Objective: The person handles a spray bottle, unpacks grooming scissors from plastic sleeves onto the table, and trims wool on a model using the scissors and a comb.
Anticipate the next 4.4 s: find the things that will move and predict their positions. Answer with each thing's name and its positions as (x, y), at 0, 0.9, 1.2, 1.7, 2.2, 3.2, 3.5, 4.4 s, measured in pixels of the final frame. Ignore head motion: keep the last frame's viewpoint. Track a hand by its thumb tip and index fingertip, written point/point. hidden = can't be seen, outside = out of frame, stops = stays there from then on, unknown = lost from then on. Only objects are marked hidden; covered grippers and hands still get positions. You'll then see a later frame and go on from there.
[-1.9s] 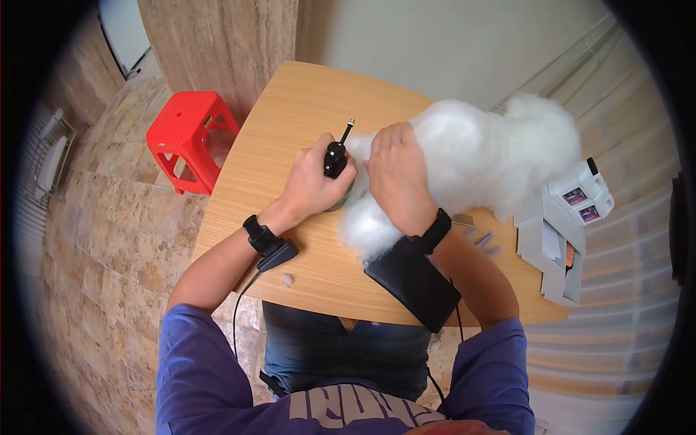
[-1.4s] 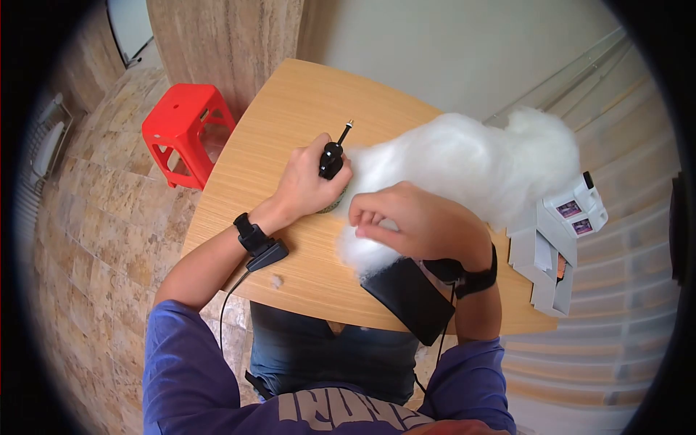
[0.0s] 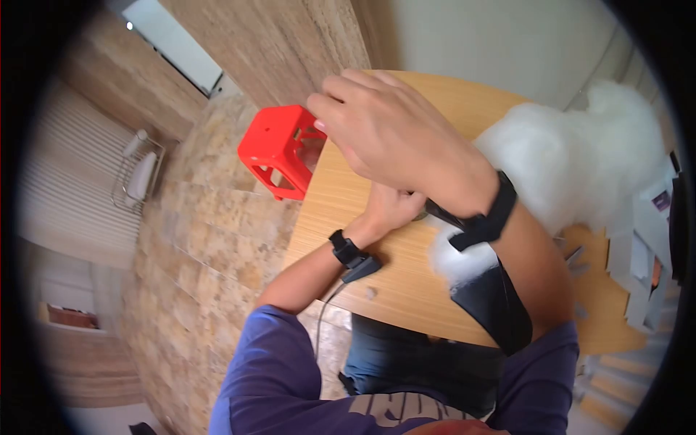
green glass spray bottle: (420, 213) hidden hidden hidden hidden (416, 215) (419, 213) (415, 182)
left hand: (431, 184)/(428, 163) (425, 194)/(418, 181) (421, 192)/(417, 182) (431, 181)/(425, 165) (426, 191)/(423, 172) (426, 189)/(423, 169) (426, 180)/(421, 161) (432, 183)/(422, 160)
right hand: (336, 121)/(334, 108) (336, 168)/(362, 170) (338, 177)/(368, 170) (346, 143)/(363, 130) (340, 155)/(343, 131) (345, 178)/(361, 161) (355, 143)/(350, 130) (314, 154)/(342, 142)

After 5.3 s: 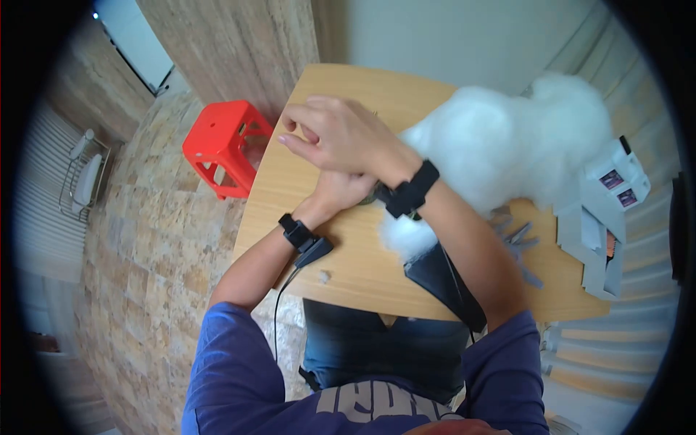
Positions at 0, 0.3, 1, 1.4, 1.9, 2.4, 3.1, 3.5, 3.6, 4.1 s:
green glass spray bottle: (370, 197) (366, 184) (346, 140) (343, 135) (346, 129) stops
white wool dog model: (495, 147) (495, 147) (500, 155) (505, 156) (505, 156) (520, 162) (477, 128) (468, 124) (463, 123) (403, 153)
black zip pouch: (444, 285) (444, 285) (444, 285) (444, 285) (444, 285) (444, 285) (443, 270) stops
left hand: (380, 166)/(375, 152) (378, 160)/(368, 142) (353, 125)/(336, 115) (349, 124)/(335, 111) (311, 106)/(290, 92) (443, 228)/(439, 205) (398, 178)/(392, 161) (394, 175)/(395, 147) (390, 172)/(391, 145) (384, 174)/(380, 164)
right hand: (288, 145)/(303, 134) (356, 146)/(355, 132) (467, 129)/(480, 103) (424, 181)/(440, 146) (508, 243)/(506, 239) (511, 311)/(528, 293) (475, 303)/(480, 282) (480, 219)/(478, 211) (480, 195)/(479, 188) (474, 195)/(471, 196)

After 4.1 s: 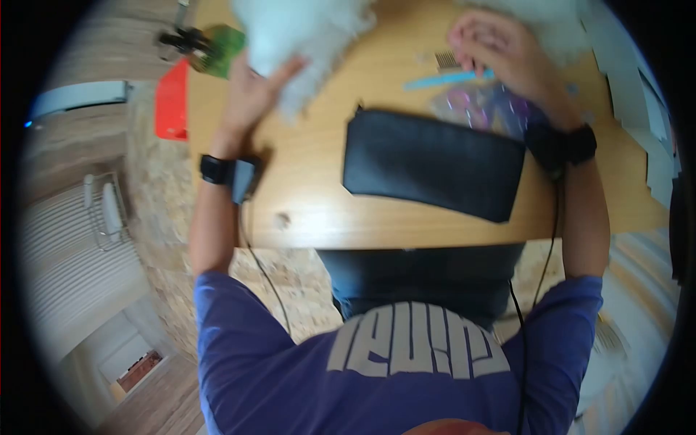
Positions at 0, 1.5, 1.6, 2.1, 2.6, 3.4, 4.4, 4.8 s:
white wool dog model: (310, 24) outside outside outside outside outside outside outside
pink-handled scissors: (462, 103) (462, 103) (462, 103) (462, 103) (460, 104) (457, 80) (473, 56) (462, 58)
clear plastic sleeve: (451, 107) (451, 107) (451, 107) (451, 107) (444, 106) (433, 91) (450, 52) (436, 75)
left hand: (301, 63)/(295, 51) (294, 68)/(290, 51) (294, 68)/(289, 51) (291, 70)/(284, 55) (289, 68)/(277, 54) (291, 67)/(285, 55) (300, 67)/(294, 52) (300, 67)/(294, 52)
right hand: (453, 40)/(451, 44) (453, 53)/(454, 54) (453, 53)/(454, 54) (455, 54)/(454, 56) (477, 112)/(478, 84) (464, 65)/(467, 56) (465, 59)/(467, 35) (481, 68)/(440, 32)

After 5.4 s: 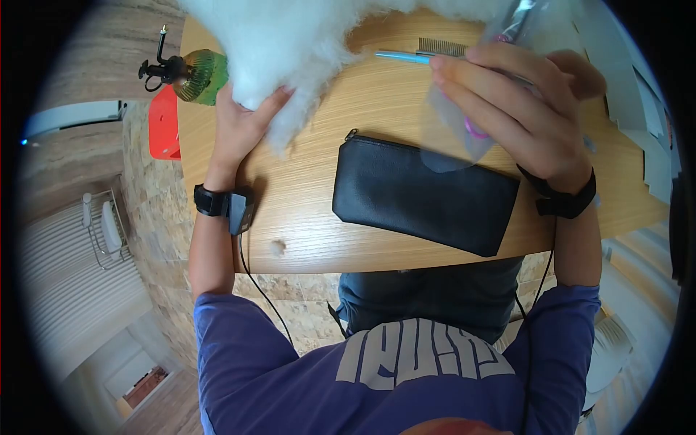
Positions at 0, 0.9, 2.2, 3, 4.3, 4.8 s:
white wool dog model: (299, 27) (296, 36) (310, 40) outside outside outside
pink-handled scissors: (489, 92) (453, 96) (400, 83) stops
pink-handled scissors: hidden hidden hidden (559, 157) (559, 157) (590, 179)
clear plastic sleeve: (468, 114) (431, 108) (397, 64) (618, 56) (631, 165) (628, 195)
clear plastic sleeve: hidden hidden hidden (565, 165) (565, 165) (583, 173)
right hand: (465, 103)/(442, 82) (467, 89)/(429, 57) (453, 74)/(434, 49) unknown

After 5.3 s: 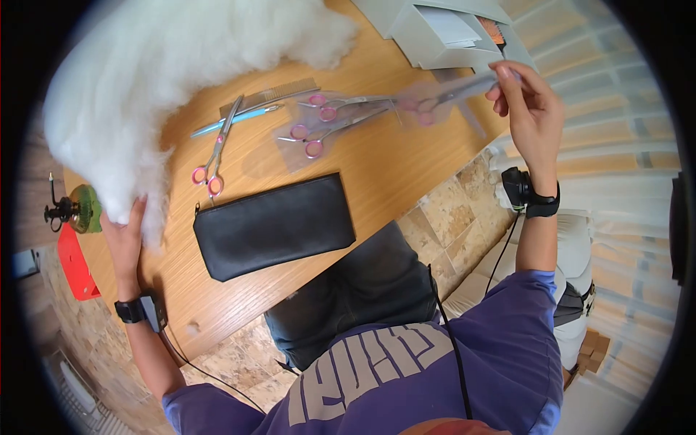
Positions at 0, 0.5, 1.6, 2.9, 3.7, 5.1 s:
white wool dog model: (163, 65) (135, 100) (135, 116) stops
pink-handled scissors: (446, 98) (303, 174) stops
pink-handled scissors: (343, 103) (343, 103) (343, 103) (483, 80) (465, 91) (463, 85)
clear plastic sleeve: (437, 101) (425, 67) (448, 96) (442, 109) stops
clear plastic sleeve: (346, 104) (346, 104) (346, 104) (490, 80) (467, 102) (381, 80)
right hand: (498, 71)/(490, 65) (491, 49)/(482, 43) (460, 107)/(472, 103) (534, 84)/(528, 69) (508, 112)/(505, 103) (482, 101)/(481, 94)

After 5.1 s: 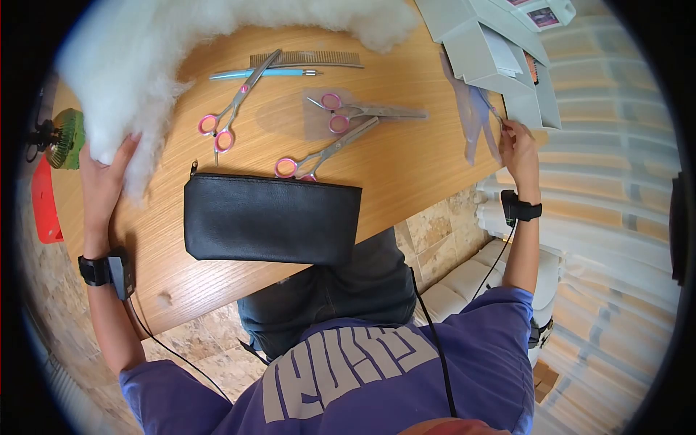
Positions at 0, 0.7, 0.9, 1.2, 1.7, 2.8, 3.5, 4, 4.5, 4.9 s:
white wool dog model: (152, 38) (159, 87) (163, 82) (158, 86) (177, 46) (148, 62) (138, 94) (142, 108) (146, 121) (135, 95)
pink-handled scissors: (492, 109) (498, 143) (504, 146) (499, 134) (261, 91) (245, 119) stops
pink-handled scissors: (359, 111) (359, 111) (359, 111) (359, 111) (359, 111) (359, 111) (359, 111) (359, 111) (414, 107) (516, 132)
clear plastic sleeve: (470, 128) (470, 128) (470, 128) (470, 128) hidden (457, 132) (465, 99) stops
clear plastic sleeve: (459, 87) (459, 87) (459, 87) (459, 87) (459, 87) (459, 87) (483, 103) hidden hidden hidden
clear plastic sleeve: (335, 113) (335, 113) (335, 113) (335, 113) (335, 113) (335, 113) (335, 113) (335, 113) (395, 103) (507, 124)
left hand: (132, 137)/(127, 128) (137, 136)/(131, 116) (137, 137)/(131, 117) (138, 137)/(130, 111) (138, 136)/(131, 113) (134, 135)/(128, 123) (138, 133)/(131, 119) unknown
right hand: (506, 129)/(507, 123) (507, 154)/(512, 155) (510, 157)/(520, 154) (514, 143)/(528, 145) (278, 84)/(289, 59) (469, 134)/(476, 122) (468, 121)/(481, 108) (419, 131)/(417, 109) (447, 124)/(447, 114) (545, 160)/(548, 152)

